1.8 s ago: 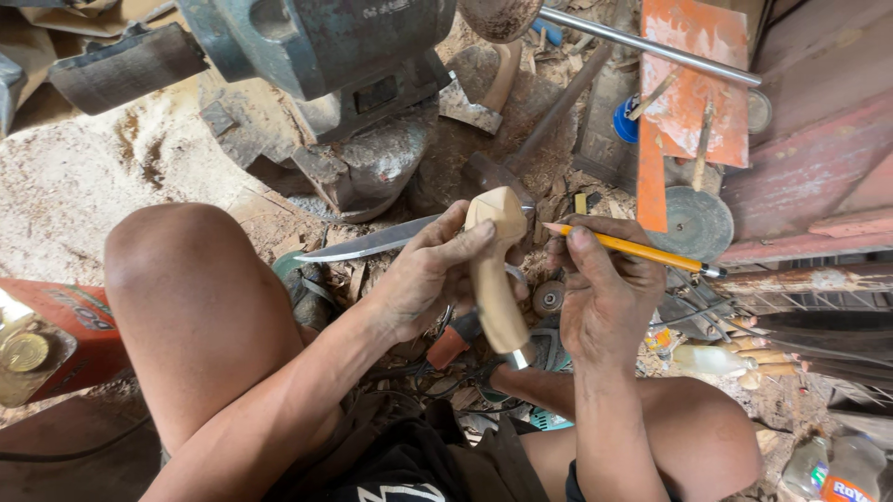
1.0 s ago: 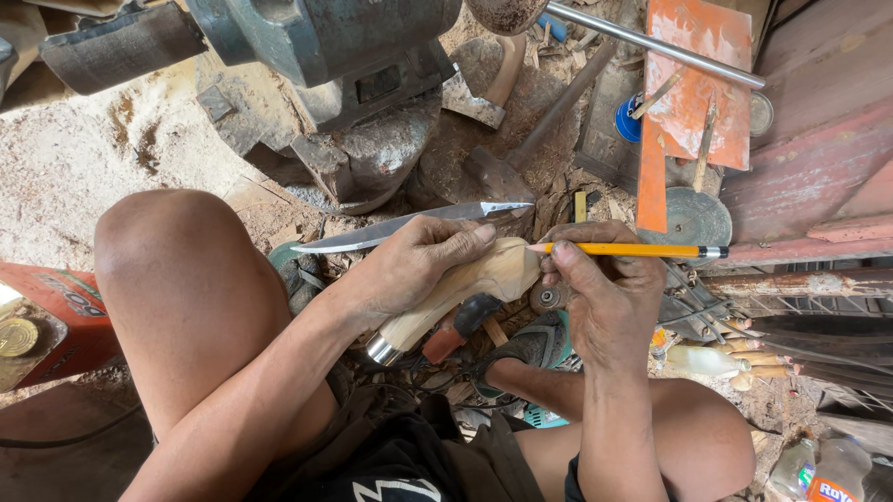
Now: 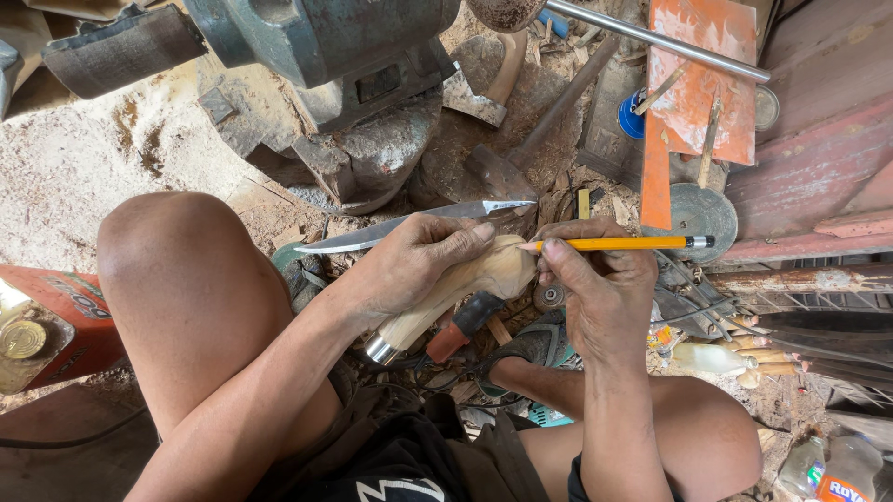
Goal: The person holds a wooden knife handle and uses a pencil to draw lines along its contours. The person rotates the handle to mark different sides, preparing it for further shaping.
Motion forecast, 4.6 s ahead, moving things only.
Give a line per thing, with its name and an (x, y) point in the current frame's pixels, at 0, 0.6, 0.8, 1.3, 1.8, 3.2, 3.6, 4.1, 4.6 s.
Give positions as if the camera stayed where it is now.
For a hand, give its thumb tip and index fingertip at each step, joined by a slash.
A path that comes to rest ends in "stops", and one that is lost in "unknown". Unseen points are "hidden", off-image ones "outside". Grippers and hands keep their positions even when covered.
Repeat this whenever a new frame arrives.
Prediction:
yellow pencil: (615, 244) (624, 266) (622, 270) (622, 260) (616, 262) (614, 268) (613, 270) (612, 275) (616, 268)
right hand: (549, 249)/(552, 238) (550, 286)/(555, 267) (545, 292)/(551, 272) (547, 276)/(551, 260) (543, 276)/(548, 261) (540, 292)/(544, 274) (541, 297)/(545, 281) (538, 301)/(545, 287) (544, 293)/(547, 274)

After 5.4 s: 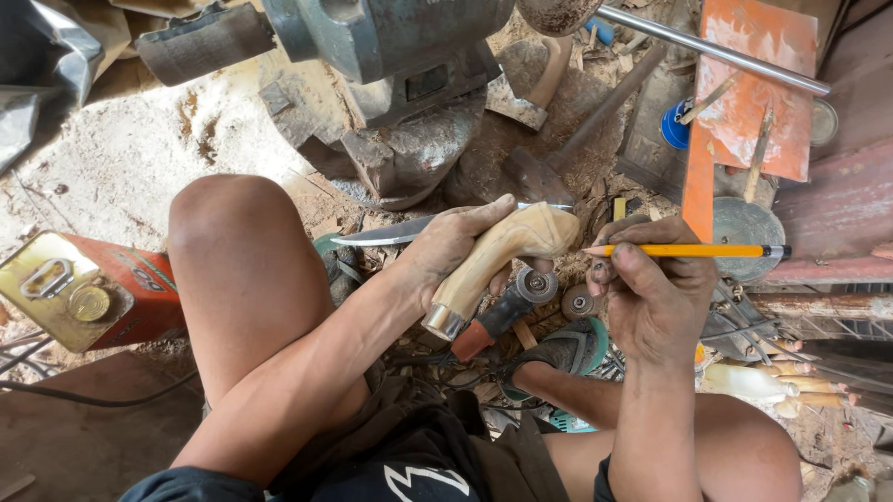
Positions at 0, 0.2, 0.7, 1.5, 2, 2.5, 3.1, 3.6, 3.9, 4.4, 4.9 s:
curved wooden knife handle with metal ferrule: (487, 257) (488, 262) (486, 240) (485, 282) (482, 288) (482, 290) (480, 292) (480, 294) (503, 268) (530, 257) (528, 264)
yellow pencil: (684, 251) (677, 254) (683, 255) (667, 265) (661, 271) (673, 264) (664, 260) (663, 249) (678, 253) stops
left hand: (505, 192)/(550, 224) (507, 200)/(554, 232) (483, 172)/(537, 203) (521, 222)/(549, 258) (523, 230)/(550, 267) (522, 235)/(544, 272) (524, 237)/(540, 274) (525, 242)/(539, 268) (514, 213)/(539, 222) (512, 215)/(542, 211) (512, 213)/(538, 212)
right hand: (622, 250)/(625, 239) (613, 254)/(618, 242) (617, 256)/(623, 242) (590, 281)/(595, 266) (580, 291)/(588, 277) (594, 280)/(598, 265) (587, 271)/(591, 260) (597, 257)/(598, 249) (615, 246)/(622, 236) (612, 241)/(618, 231) (615, 240)/(619, 227)

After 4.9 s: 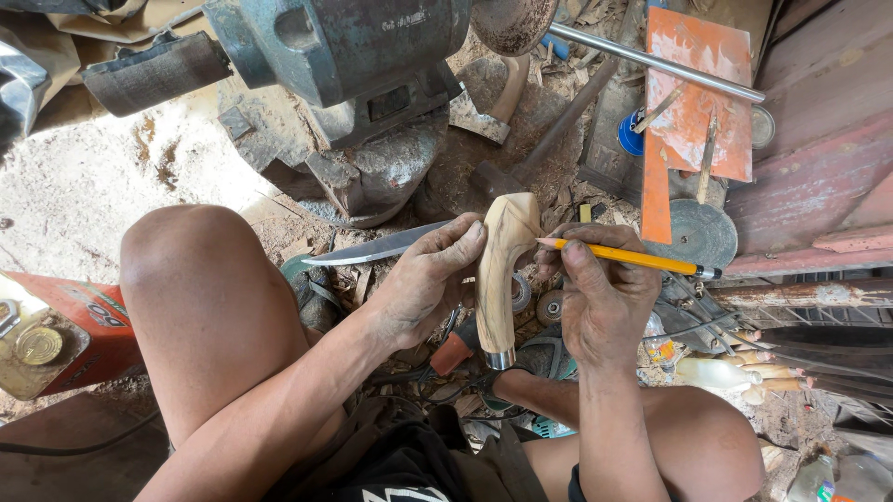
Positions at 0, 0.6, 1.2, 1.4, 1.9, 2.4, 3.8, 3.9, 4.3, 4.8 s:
curved wooden knife handle with metal ferrule: (495, 276) (498, 264) (495, 278) (488, 275) (474, 264) (487, 246) (488, 303) (488, 295) (507, 228) (488, 233)
yellow pencil: (628, 257) (627, 254) (618, 259) (618, 258) (619, 256) (639, 250) (621, 241) (606, 242) (589, 244) (591, 241)
left hand: (476, 227)/(501, 225) (474, 228)/(501, 220) (476, 232)/(501, 233) (472, 225)/(499, 236) (458, 210)/(490, 221) (457, 211)/(488, 210) (499, 252)/(527, 274) (490, 246)/(518, 263) (481, 232)/(493, 200) (478, 224)/(482, 204)
right hand: (574, 249)/(578, 236) (574, 245)/(578, 233) (556, 253)/(563, 242) (561, 252)/(567, 241) (562, 253)/(567, 240) (582, 243)/(587, 232) (568, 231)/(572, 228) (556, 233)/(560, 230) (551, 228)/(550, 225) (549, 230)/(548, 226)

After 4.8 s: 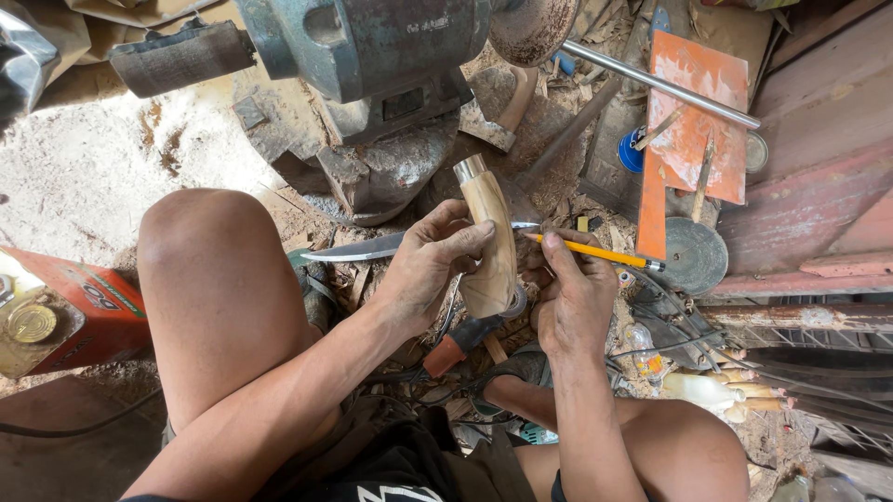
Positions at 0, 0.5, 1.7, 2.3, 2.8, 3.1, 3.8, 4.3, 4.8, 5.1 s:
curved wooden knife handle with metal ferrule: (494, 237) (495, 240) (494, 251) (501, 257) (508, 266) (503, 262) (509, 269) (483, 226) (477, 236) (475, 249)
yellow pencil: (593, 251) (588, 259) (561, 289) (610, 272) (613, 271) (595, 284) (624, 270) (605, 275) (606, 266) (607, 263)
left hand: (486, 227)/(489, 209) (480, 217)/(498, 216) (478, 225)/(493, 224) (484, 230)/(508, 226) (490, 236)/(517, 234) (487, 232)/(512, 232) (491, 238)/(519, 232) (461, 205)/(479, 192) (469, 209)/(488, 208) (460, 214)/(484, 216)
right hand: (553, 238)/(552, 234) (541, 255)/(543, 245) (500, 291)/(508, 278) (548, 269)/(554, 258) (552, 269)/(558, 260) (533, 290)/(538, 278) (565, 268)/(570, 257) (545, 278)/(547, 267) (561, 264)/(559, 254) (564, 262)/(560, 251)

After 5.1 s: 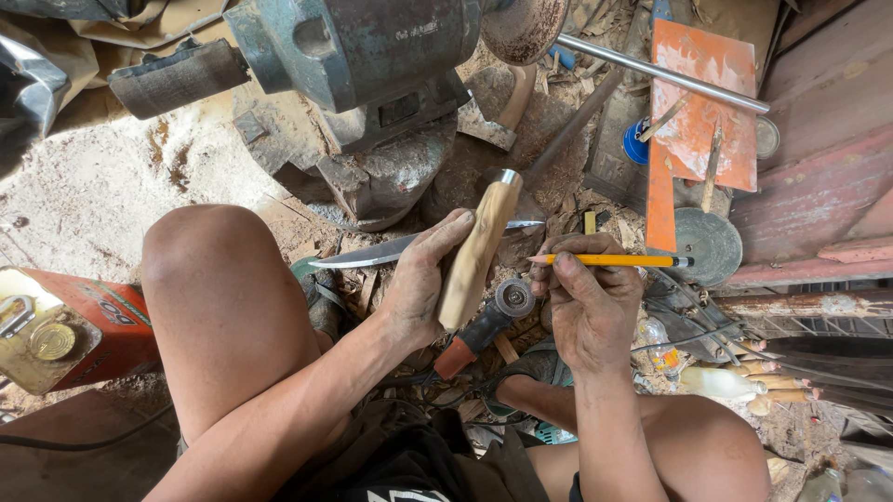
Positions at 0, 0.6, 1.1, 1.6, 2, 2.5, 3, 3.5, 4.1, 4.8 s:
curved wooden knife handle with metal ferrule: (477, 251) (453, 224) (467, 222) (469, 223) (467, 223) (459, 232) (464, 224) stops
yellow pencil: (610, 259) (569, 270) (620, 257) (618, 257) (616, 256) (626, 253) (615, 254) stops
left hand: (460, 216)/(484, 217) (432, 194)/(465, 191) (472, 225)/(461, 179) (479, 235)/(466, 180) (477, 230)/(464, 182) (441, 202)/(444, 210) (474, 224)/(458, 192) (484, 239)/(462, 186) (485, 241)/(462, 186) (482, 240)/(455, 184)
right hand: (566, 260)/(562, 249) (528, 271)/(528, 261) (575, 246)/(576, 239) (568, 245)/(573, 235) (572, 246)/(575, 235) (584, 241)/(585, 233) (565, 246)/(568, 236) stops

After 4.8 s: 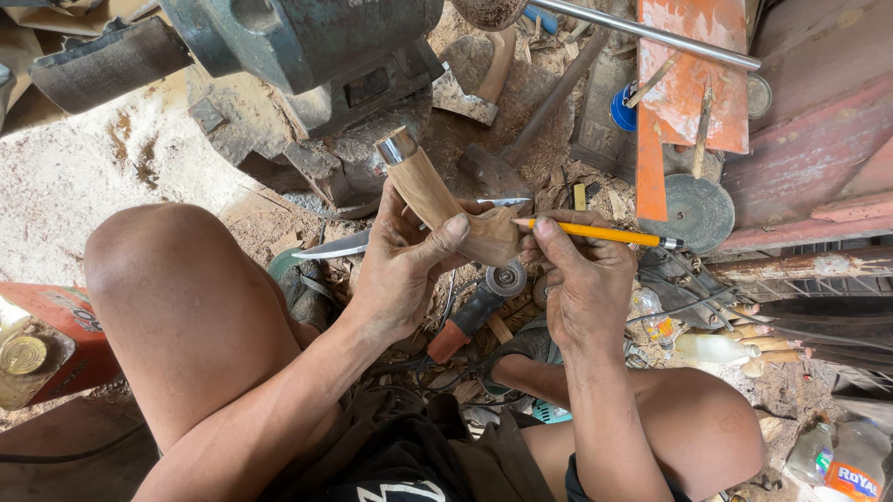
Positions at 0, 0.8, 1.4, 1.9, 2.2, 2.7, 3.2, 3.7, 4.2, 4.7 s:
yellow pencil: (596, 233) (581, 236) (569, 227) (571, 230) (572, 232) (570, 233) (570, 231) (603, 223) stops
left hand: (458, 223)/(428, 164) (446, 205)/(427, 172) (435, 198)/(426, 198) (434, 196)/(422, 189) (437, 195)/(425, 191) (434, 196)/(421, 188) (436, 198)/(423, 187) (432, 198)/(417, 166) (446, 194)/(446, 189) (456, 200)/(450, 190)
right hand: (542, 225)/(544, 215) (525, 239)/(526, 231) (526, 230)/(525, 222) (522, 235)/(522, 228) (523, 237)/(522, 230) (520, 238)/(519, 230) (521, 236)/(522, 228) (563, 217)/(564, 208) stops

